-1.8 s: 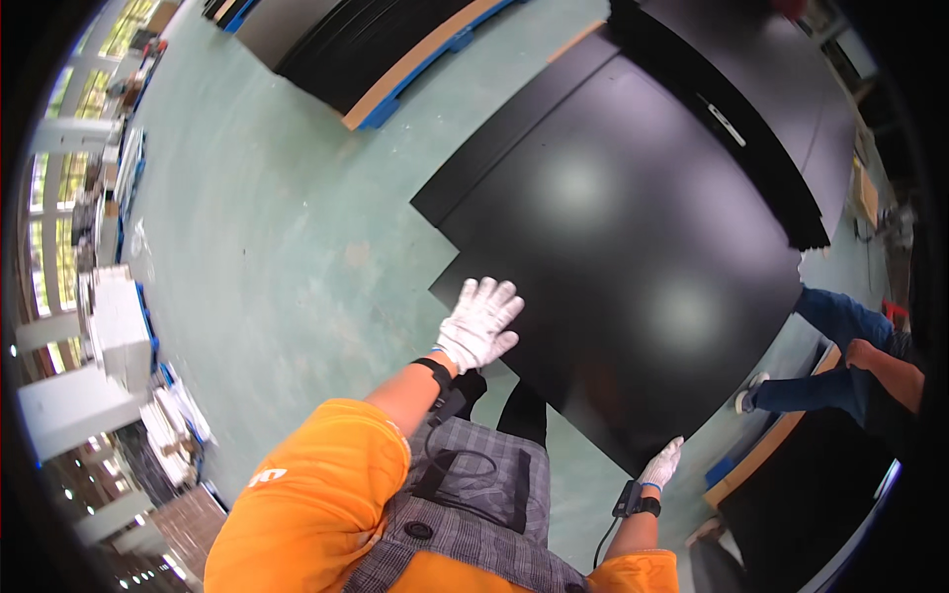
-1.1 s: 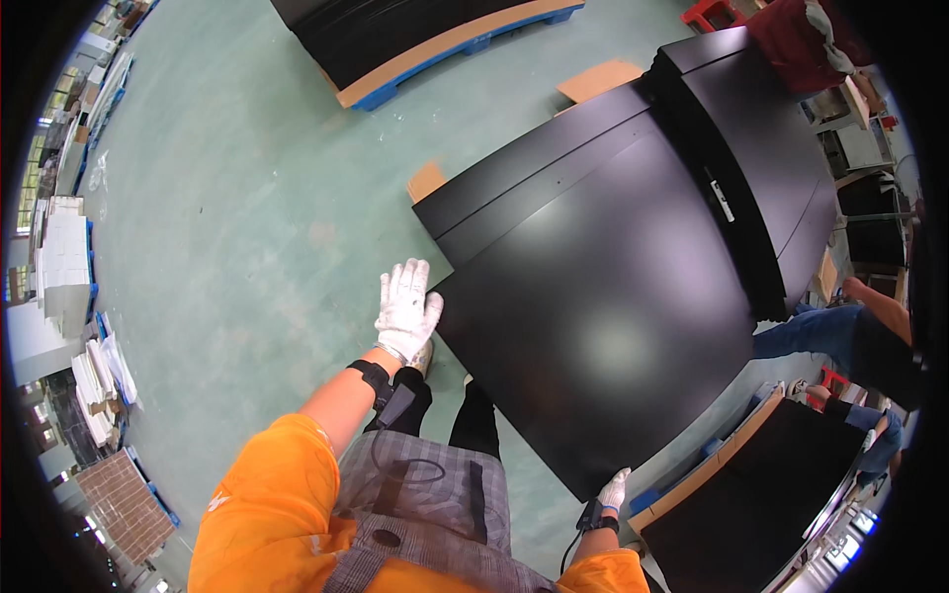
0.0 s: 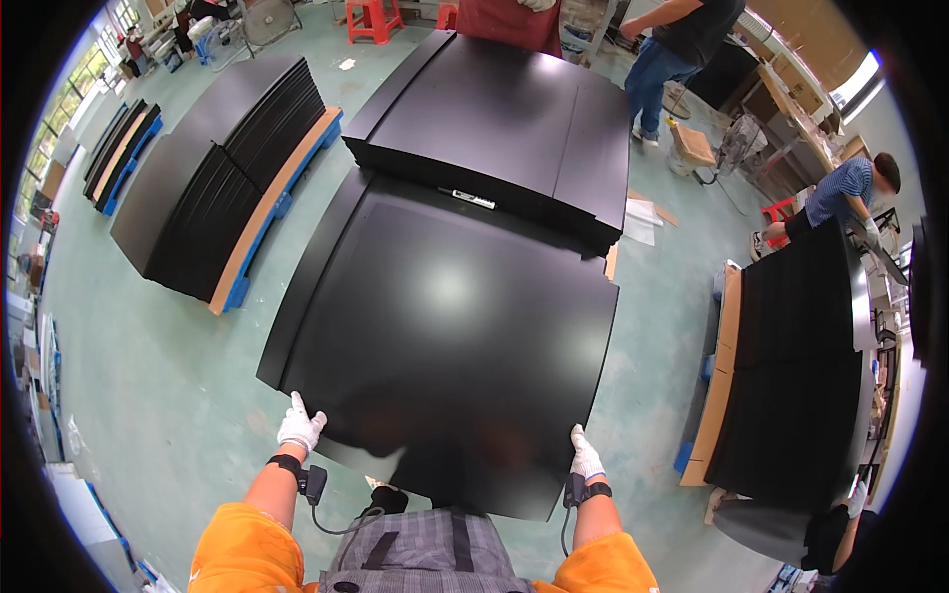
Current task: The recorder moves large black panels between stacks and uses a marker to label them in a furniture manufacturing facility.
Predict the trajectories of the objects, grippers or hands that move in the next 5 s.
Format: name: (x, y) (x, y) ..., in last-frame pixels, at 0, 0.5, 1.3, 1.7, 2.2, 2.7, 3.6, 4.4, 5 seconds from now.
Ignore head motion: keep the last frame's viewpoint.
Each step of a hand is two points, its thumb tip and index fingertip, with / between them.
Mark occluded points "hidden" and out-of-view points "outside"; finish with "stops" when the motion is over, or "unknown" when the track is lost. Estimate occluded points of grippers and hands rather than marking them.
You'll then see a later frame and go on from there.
left hand: (321, 416)/(290, 391) (344, 432)/(295, 394) (383, 438)/(334, 396) (383, 437)/(334, 395) (374, 428)/(340, 392) (354, 415)/(345, 412) (327, 407)/(321, 407) (323, 402)/(318, 403) (317, 388)/(322, 381)
right hand: (577, 425)/(565, 429) (570, 428)/(560, 426) (556, 432)/(566, 441) (544, 451)/(558, 458) (541, 455)/(561, 458) (525, 457)/(532, 462) (507, 451)/(514, 455) (499, 445)/(508, 450) (495, 467)/(501, 473)

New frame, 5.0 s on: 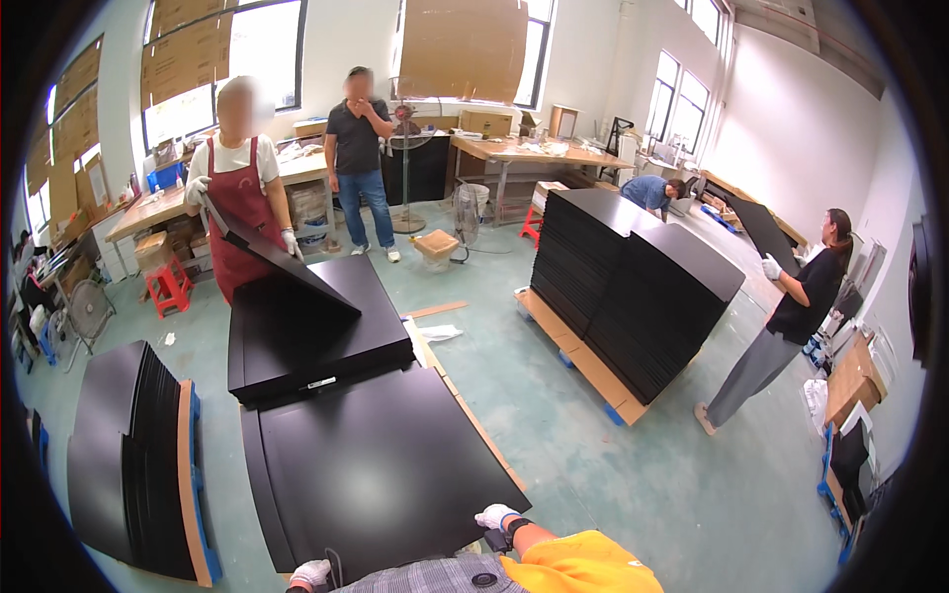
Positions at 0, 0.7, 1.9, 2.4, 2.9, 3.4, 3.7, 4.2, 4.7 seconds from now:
left hand: (326, 573)/(324, 568) (329, 561)/(325, 563) (333, 551)/(334, 554) (335, 556)/(337, 559) (343, 563)/(343, 555) (329, 574)/(328, 556) (331, 550)/(332, 557) (341, 559)/(330, 549) (337, 565)/(330, 563)
right hand: (474, 518)/(485, 520) (479, 516)/(489, 523) (483, 529)/(487, 528) (482, 530)/(488, 531) (487, 534)/(490, 533) (476, 520)/(484, 525) stops

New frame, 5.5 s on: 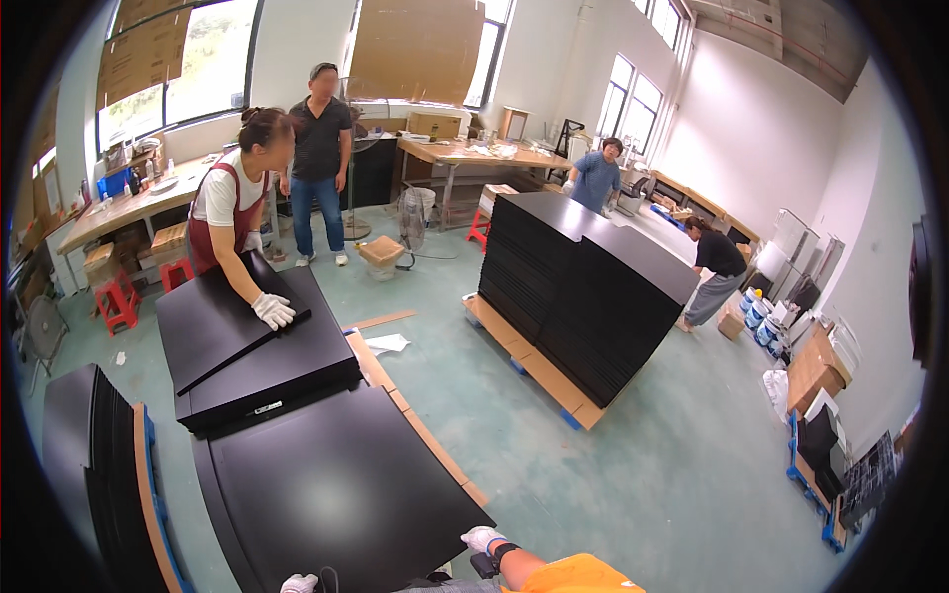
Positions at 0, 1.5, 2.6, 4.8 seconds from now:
left hand: (313, 577)/(313, 585) (303, 463)/(316, 462) (256, 452)/(254, 446) (207, 528)/(218, 525)
right hand: (459, 538)/(468, 542) (328, 479)/(311, 471) unknown

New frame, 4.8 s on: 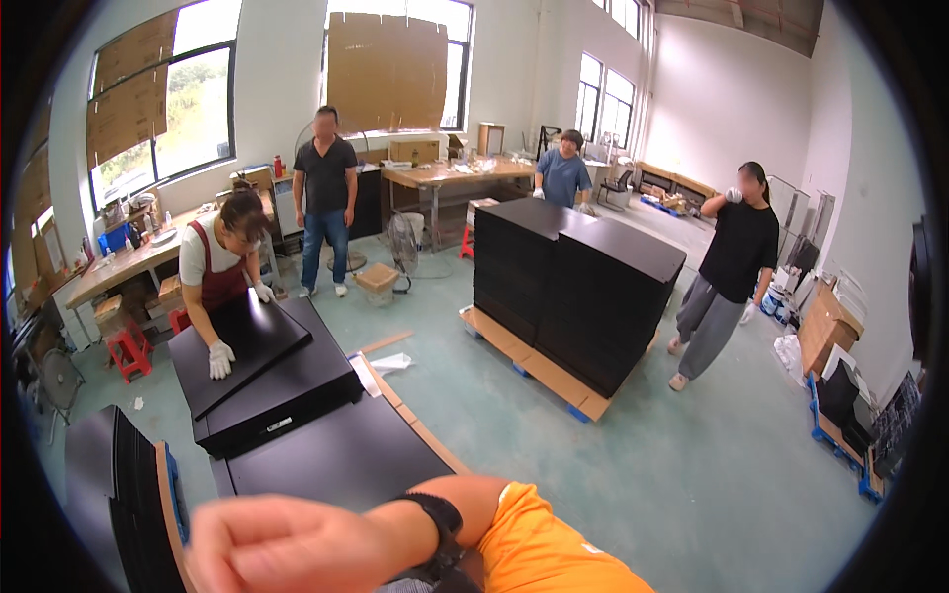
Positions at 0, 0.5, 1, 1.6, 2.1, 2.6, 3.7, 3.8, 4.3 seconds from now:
left hand: (225, 528)/(236, 526) (213, 532)/(225, 531) (202, 540)/(215, 538) (179, 443)/(193, 437) (201, 472)/(182, 470) (281, 499)/(276, 498) (360, 525)/(365, 530) (369, 529)/(376, 531) (349, 523)/(359, 527)

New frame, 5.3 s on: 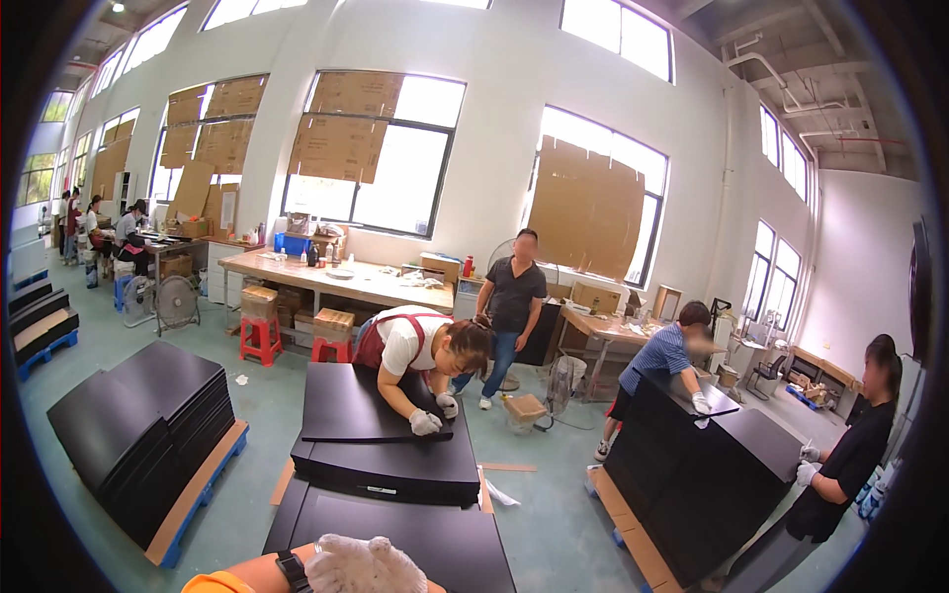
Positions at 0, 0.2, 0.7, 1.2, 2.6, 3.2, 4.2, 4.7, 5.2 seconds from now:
large black panel: (403, 549) (403, 549) (403, 549) (403, 549) (403, 549) (416, 554) (399, 575) (407, 566) (401, 550)
left hand: (380, 579)/(384, 577) (393, 591)/(397, 588) (353, 580)/(360, 585) outside outside outside outside outside outside
right hand: (385, 538)/(323, 541) (379, 539)/(309, 531) (391, 549)/(388, 572) outside outside outside outside outside outside

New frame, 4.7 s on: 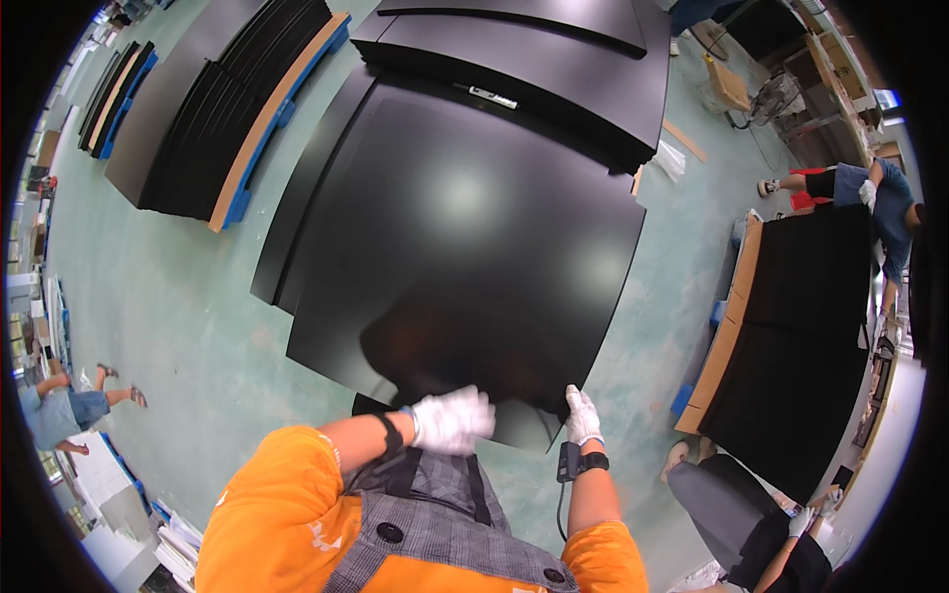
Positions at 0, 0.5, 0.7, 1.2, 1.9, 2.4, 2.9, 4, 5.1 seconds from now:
large black panel: (467, 259) (453, 257) (451, 264) (457, 318) (317, 297) (250, 269) (201, 257) (146, 179) (190, 177)
left hand: (472, 448)/(486, 431) (405, 337)/(389, 302) (390, 355)/(378, 321) (374, 350)/(363, 306) (152, 392)/(165, 330) (160, 385)/(165, 356) unknown
right hand: (573, 386)/(571, 387) (576, 369)/(579, 375) (577, 373)/(576, 374) (595, 416)/(584, 402) (198, 527)/(233, 488) unknown

